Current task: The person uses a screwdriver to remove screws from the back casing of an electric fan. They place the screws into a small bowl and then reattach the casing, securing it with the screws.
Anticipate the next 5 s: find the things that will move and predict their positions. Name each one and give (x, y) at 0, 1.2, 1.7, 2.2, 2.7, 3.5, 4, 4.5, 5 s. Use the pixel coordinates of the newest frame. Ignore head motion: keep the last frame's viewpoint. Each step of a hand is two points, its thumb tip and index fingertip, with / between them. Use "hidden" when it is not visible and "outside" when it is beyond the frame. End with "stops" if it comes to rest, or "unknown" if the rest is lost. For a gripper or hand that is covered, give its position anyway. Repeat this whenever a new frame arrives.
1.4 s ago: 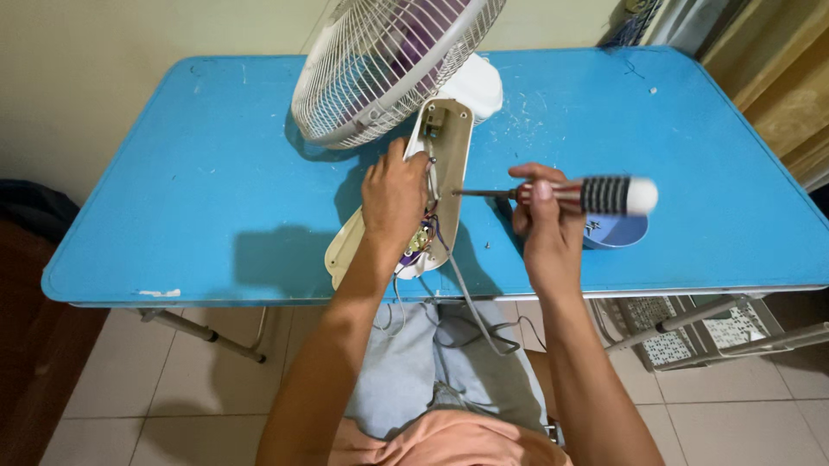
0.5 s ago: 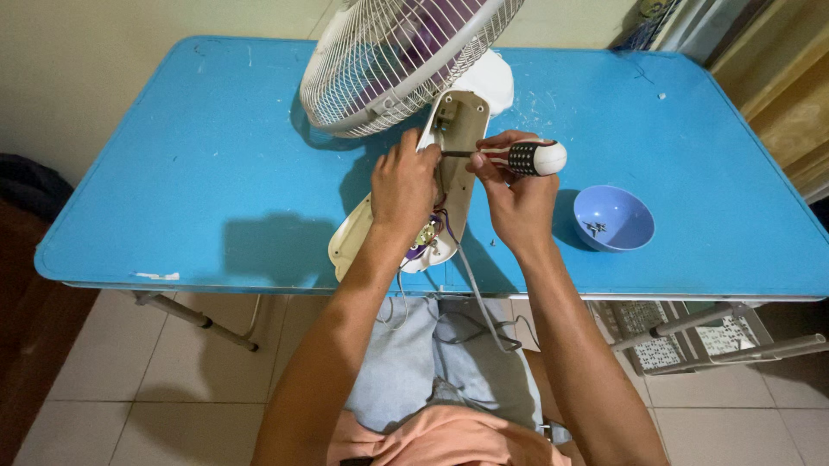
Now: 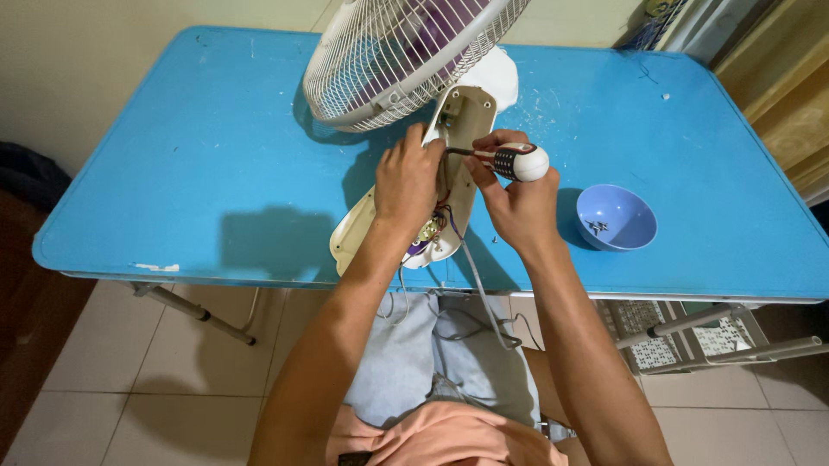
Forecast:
screwdriver with red, white and black handle: (499, 158) (498, 158) (502, 157) (501, 155) (512, 171) (499, 167) (502, 159) (496, 150) (494, 172)
left hand: (429, 164)/(436, 147) (433, 162)/(443, 144) (452, 173)/(461, 144) (462, 167)/(459, 146) (450, 174)/(461, 143) (427, 167)/(434, 147) (430, 155)/(435, 150) (432, 159)/(438, 139) (436, 156)/(436, 145)
right hand: (470, 161)/(483, 146) (466, 153)/(485, 154) (466, 153)/(487, 153) (468, 151)/(489, 153) (527, 185)/(563, 138) (509, 182)/(530, 153) (515, 178)/(524, 138) (502, 165)/(518, 125) (502, 210)/(516, 168)

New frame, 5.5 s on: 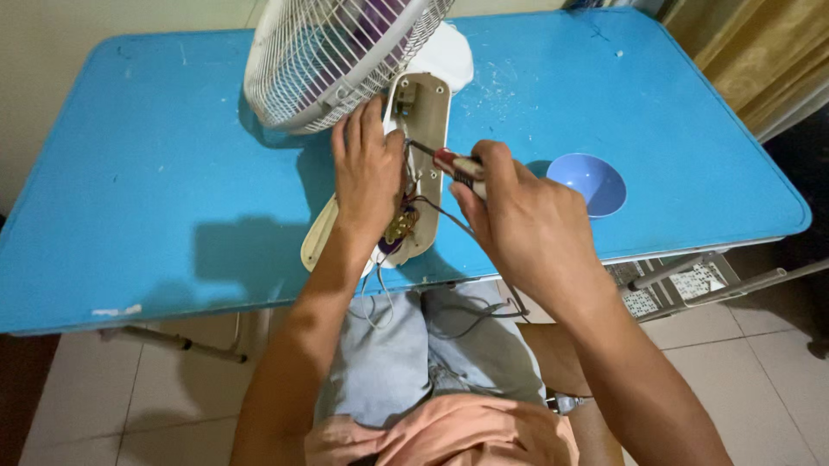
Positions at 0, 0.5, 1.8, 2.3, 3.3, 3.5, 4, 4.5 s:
screwdriver with red, white and black handle: (451, 163) (453, 148) (452, 153) (438, 154) (429, 160) (441, 149) (430, 167) (433, 158)
left hand: (397, 145)/(395, 131) (393, 147)/(394, 131) (392, 142)/(398, 127) (395, 150)/(397, 136) (392, 146)/(393, 133) (391, 147)/(392, 132) (391, 134)/(372, 101) (389, 137)/(385, 129)
right hand: (459, 190)/(485, 155) (470, 149)/(490, 133) (466, 176)/(472, 130) (450, 171)/(467, 142) (443, 178)/(450, 140) (461, 143)/(482, 122) (444, 189)/(453, 139) (451, 161)/(469, 131)

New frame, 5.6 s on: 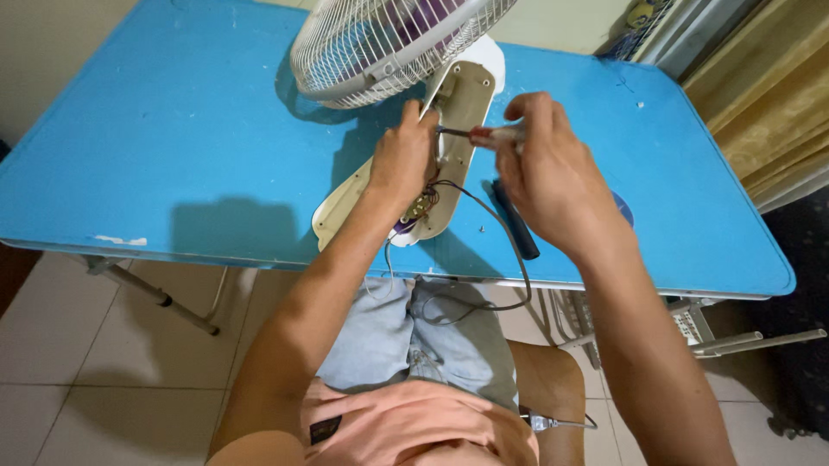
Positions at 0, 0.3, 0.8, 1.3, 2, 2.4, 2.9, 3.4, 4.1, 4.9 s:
screwdriver with red, white and black handle: (484, 137) (484, 157) (485, 146) (485, 145) (485, 142) (485, 144) (487, 153) (480, 145) (475, 150) (472, 150)
left hand: (422, 143)/(431, 123) (422, 148)/(430, 118) (450, 216)/(454, 168) (454, 158)/(437, 153) (439, 161)/(430, 135) (447, 162)/(434, 139) (433, 154)/(433, 147) (439, 164)/(433, 144) (439, 175)/(434, 138) (448, 177)/(435, 138)
right hand: (505, 145)/(523, 114) (502, 170)/(524, 141) (503, 154)/(522, 132) (503, 145)/(520, 128) (498, 143)/(515, 127) (498, 150)/(514, 137) (502, 166)/(518, 146) (493, 168)/(493, 144) (486, 176)/(500, 133) (487, 176)/(504, 132)

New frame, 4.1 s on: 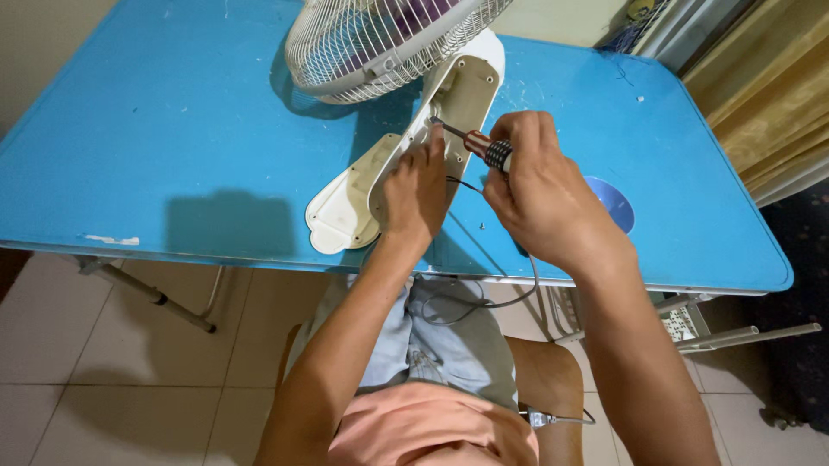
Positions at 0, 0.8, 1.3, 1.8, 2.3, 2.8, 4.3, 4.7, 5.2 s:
screwdriver with red, white and black handle: (478, 144) (475, 144) (479, 142) (468, 147) (481, 126) (471, 146) (498, 141) (488, 133) (475, 142)
left hand: (438, 169)/(432, 131) (447, 171)/(434, 131) (445, 161)/(431, 113) stops
right hand: (489, 171)/(505, 127) (491, 171)/(509, 126) (489, 167)/(511, 126) (471, 165)/(489, 147) (497, 119)/(524, 93) (484, 156)/(504, 127) (530, 141)/(544, 134) (506, 143)/(535, 122) (485, 164)/(507, 125)

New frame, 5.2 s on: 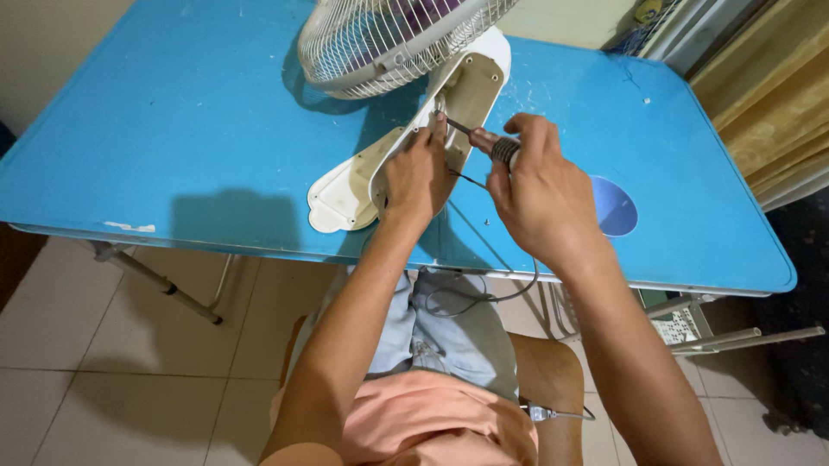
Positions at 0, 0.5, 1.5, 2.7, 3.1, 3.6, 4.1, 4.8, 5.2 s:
screwdriver with red, white and black handle: (484, 140) (488, 137) (490, 134) (481, 135) (490, 117) (473, 132) (497, 137) (536, 173) (527, 210)
left hand: (450, 159)/(438, 112) (447, 163)/(437, 113) (436, 163)/(431, 120) (430, 157)/(429, 122) (429, 168)/(429, 121) (434, 147)/(430, 122) (431, 167)/(435, 124) (442, 165)/(439, 122) (444, 167)/(439, 132)
right hand: (494, 161)/(517, 123) (511, 141)/(527, 122) (519, 145)/(543, 128) (502, 142)/(532, 102) (518, 107)/(540, 94) (493, 143)/(508, 115) (524, 132)/(545, 121) (595, 179)/(607, 171) (571, 246)/(583, 237)

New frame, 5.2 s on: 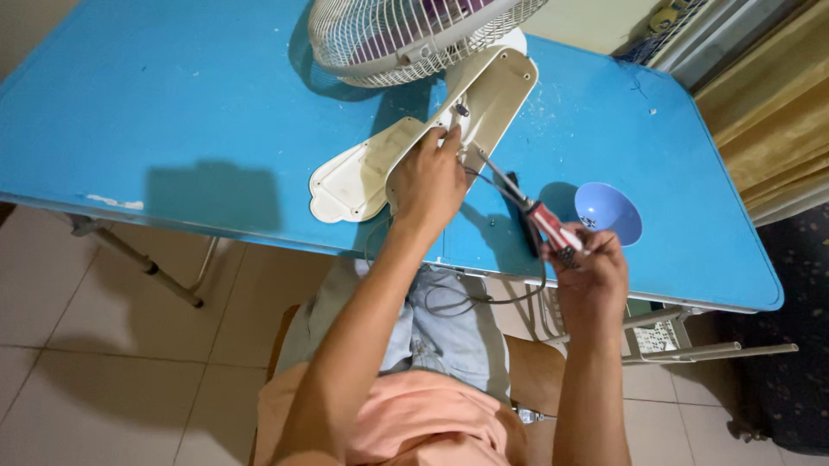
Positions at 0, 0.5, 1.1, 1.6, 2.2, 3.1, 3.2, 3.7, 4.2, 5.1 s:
screwdriver with red, white and black handle: (538, 215) (518, 243) (502, 270) (537, 274) (545, 259) (522, 231) (497, 253) (477, 267) (475, 269) (511, 206)
small metal screw: (492, 221) hidden hidden hidden (519, 219) (480, 201) (473, 198) (445, 185) (444, 185) (474, 133)
left hand: (457, 164)/(455, 128) (469, 184)/(478, 176) (496, 208)/(496, 193) (491, 240)/(496, 226) (516, 225)/(517, 215) (487, 212)/(492, 204) (464, 197)/(470, 188) (434, 185)/(441, 179) (436, 185)/(444, 173) (464, 141)/(476, 138)
right hand: (578, 254)/(591, 245) (550, 278)/(554, 259) (497, 291)/(490, 283) (525, 287)/(522, 280) (528, 273)/(529, 271) (502, 251)/(506, 245) (484, 275)/(491, 254) (465, 289)/(475, 264) (465, 294)/(470, 269) (520, 238)/(532, 198)

